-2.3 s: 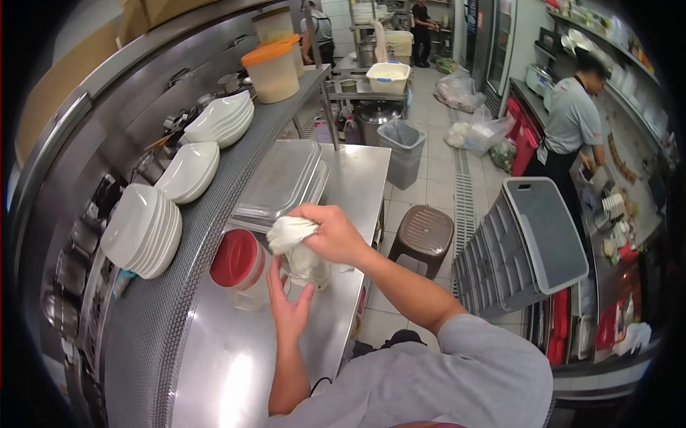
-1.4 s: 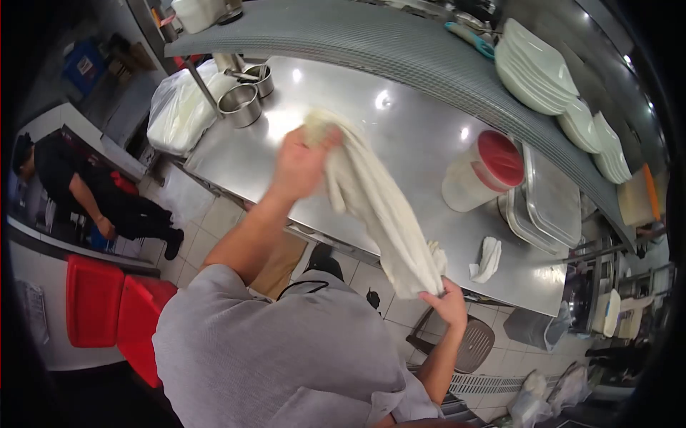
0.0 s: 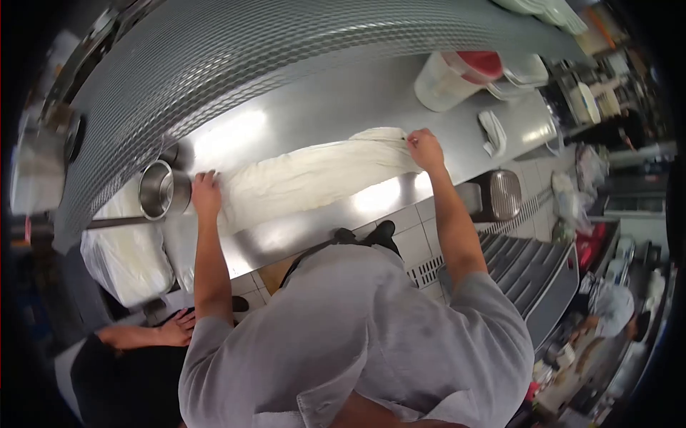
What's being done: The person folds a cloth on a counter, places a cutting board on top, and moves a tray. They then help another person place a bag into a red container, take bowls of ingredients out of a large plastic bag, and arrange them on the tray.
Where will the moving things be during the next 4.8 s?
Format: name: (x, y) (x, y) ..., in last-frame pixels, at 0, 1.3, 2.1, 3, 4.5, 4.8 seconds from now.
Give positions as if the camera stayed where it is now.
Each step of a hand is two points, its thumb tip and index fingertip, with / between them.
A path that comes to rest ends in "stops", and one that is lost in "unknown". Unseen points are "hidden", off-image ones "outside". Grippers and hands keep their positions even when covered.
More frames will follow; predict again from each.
large cream cloth: (313, 177) (347, 117) (329, 184) (380, 284) (298, 308) (261, 319)
left hand: (215, 177)/(213, 171) (155, 187)/(156, 181) (226, 206)/(225, 205) (231, 326)/(227, 324) unknown
right hand: (412, 140)/(411, 137) (479, 103)/(479, 101) (407, 142)/(406, 138) (487, 210)/(480, 187) (395, 280)/(378, 271) (395, 260)/(392, 260)

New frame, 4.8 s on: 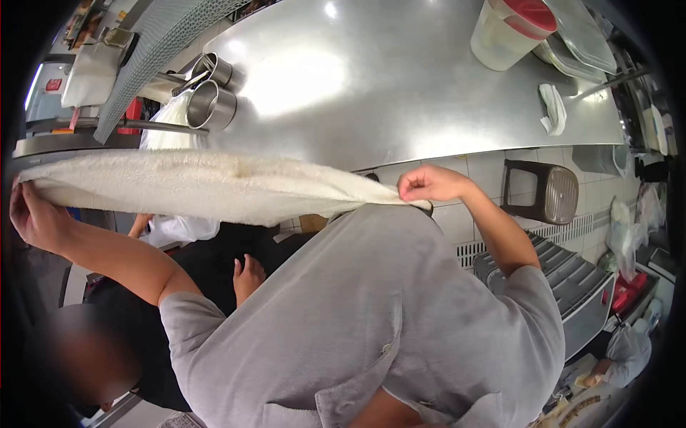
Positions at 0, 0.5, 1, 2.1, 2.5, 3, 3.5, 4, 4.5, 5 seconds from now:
large cream cloth: (220, 186) (326, 46) (376, 103) (406, 113) (461, 115) (428, 94) (406, 110) (366, 114) (306, 132) (292, 128)
right hand: (406, 198)/(404, 199) (520, 36)/(518, 27) (503, 144)/(493, 128) (506, 106)/(505, 98) (505, 44)/(499, 49) (489, 48)/(487, 45) (468, 40)/(467, 43) (436, 12)/(434, 15) (259, 85)/(260, 82) (259, 84)/(258, 83)

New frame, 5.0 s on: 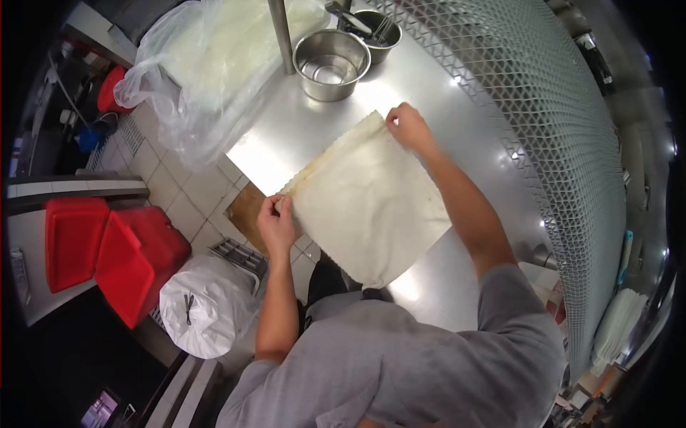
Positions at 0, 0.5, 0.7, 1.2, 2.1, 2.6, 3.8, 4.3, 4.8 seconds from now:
large cream cloth: (367, 203) (364, 199) (364, 196) (375, 205) (373, 207) (443, 170) (398, 215) (385, 206) (384, 207)
left hand: (287, 196)/(284, 197) (281, 194)/(277, 195) (278, 189)/(275, 192) (311, 208)/(308, 197) (380, 118)/(384, 113) (417, 55)/(433, 44) (360, 196)/(371, 188) (394, 124)/(409, 112) (387, 116)/(390, 113)
right hand: (392, 122)/(391, 119) (383, 110)/(384, 111) (383, 106)/(383, 105) (403, 250)/(404, 248) (456, 213)/(461, 211) (544, 220)/(551, 216) (430, 253)/(437, 241) (460, 200)/(474, 191) (468, 208)/(469, 204)

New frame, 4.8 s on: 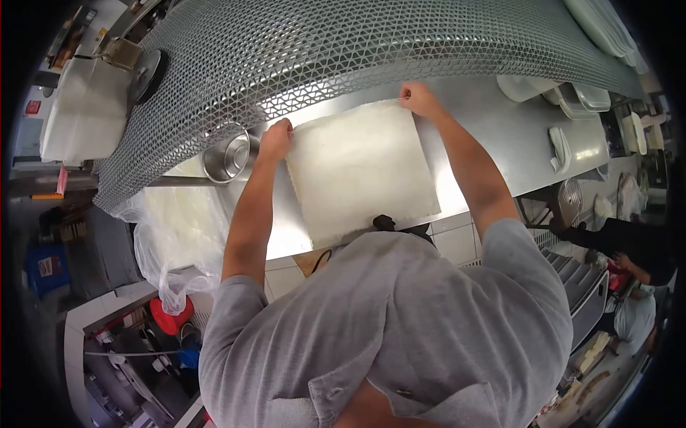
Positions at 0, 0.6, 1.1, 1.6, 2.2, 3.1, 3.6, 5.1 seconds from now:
left hand: (290, 131)/(289, 128) (294, 163)/(295, 160) (287, 154)/(285, 149) (284, 147)/(284, 145) (314, 165)/(313, 161) (291, 153)/(287, 154) (286, 142)/(281, 144) (325, 238)/(325, 230)
right hand: (405, 99)/(403, 95) (414, 126)/(411, 125) (410, 114)/(413, 113) (413, 110)/(416, 111) (410, 125)/(410, 124) (408, 114)/(413, 115) (410, 107)/(415, 107) (438, 209)/(437, 203)

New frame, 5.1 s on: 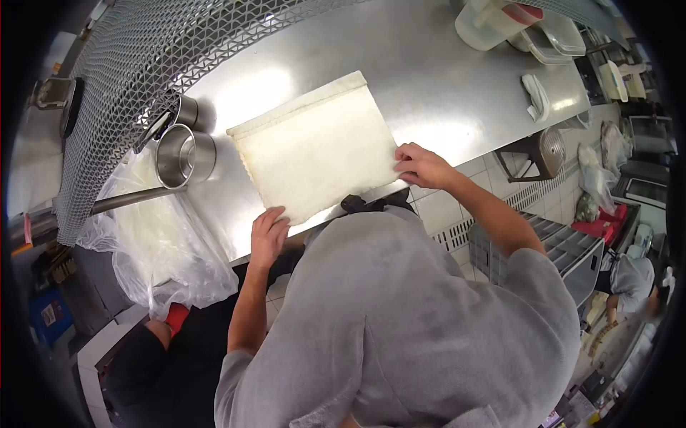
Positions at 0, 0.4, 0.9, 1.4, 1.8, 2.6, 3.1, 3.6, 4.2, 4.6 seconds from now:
large cream cloth: (317, 148) (314, 144) (311, 144) (299, 149) (295, 151) (317, 140) (312, 143) (331, 143) (395, 135) (395, 135)
left hand: (288, 226)/(286, 217) (272, 210)/(272, 207) (267, 194)/(259, 190) (263, 191)/(259, 193) (265, 206)/(261, 208) (269, 199)/(267, 197) (270, 211)/(265, 206) (274, 218)/(275, 211) (324, 190)/(322, 177) (538, 104)/(541, 84)
right hand: (405, 175)/(404, 169) (404, 162)/(402, 159) (394, 147)/(399, 146) (390, 139)/(395, 137) (395, 153)/(401, 152) (402, 153)/(405, 151) (404, 153)/(406, 150) (403, 172)/(408, 170) (534, 117)/(534, 113) (555, 93)/(553, 90)

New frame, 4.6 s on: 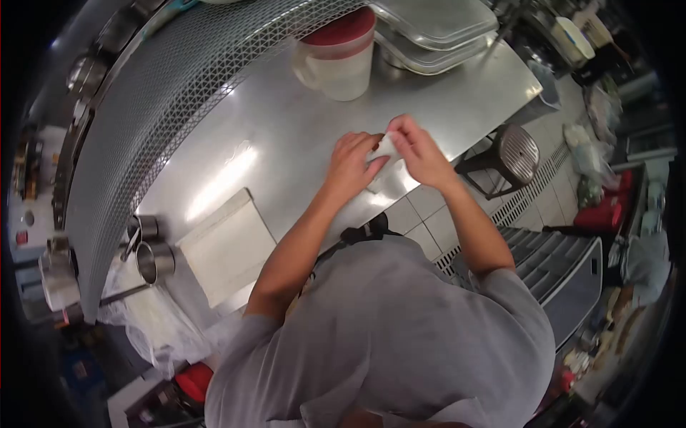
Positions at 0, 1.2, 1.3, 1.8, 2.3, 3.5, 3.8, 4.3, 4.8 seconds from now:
large cream cloth: (227, 248) (227, 248) (227, 248) (227, 248) (227, 248) (210, 270) (209, 265) (218, 257) (219, 260)
small white frayed rag: (384, 153) (352, 89) (351, 82) (341, 183) (341, 183) (285, 165) stops
left hand: (380, 157)/(376, 130) (243, 81)/(241, 70) (227, 85)/(221, 73) (303, 255)/(309, 244) (286, 166)/(282, 160) (211, 252)/(206, 242) (194, 269)/(181, 260) (216, 312)/(211, 305) (210, 309)/(208, 306)
right hand: (394, 134)/(391, 130) (460, 22)/(455, 20) (461, 18)/(455, 14) (436, 188)/(435, 186) (374, 119)/(373, 106) (346, 197)/(344, 184) (247, 266)/(236, 252) (273, 272)/(266, 268) (279, 268)/(276, 265)

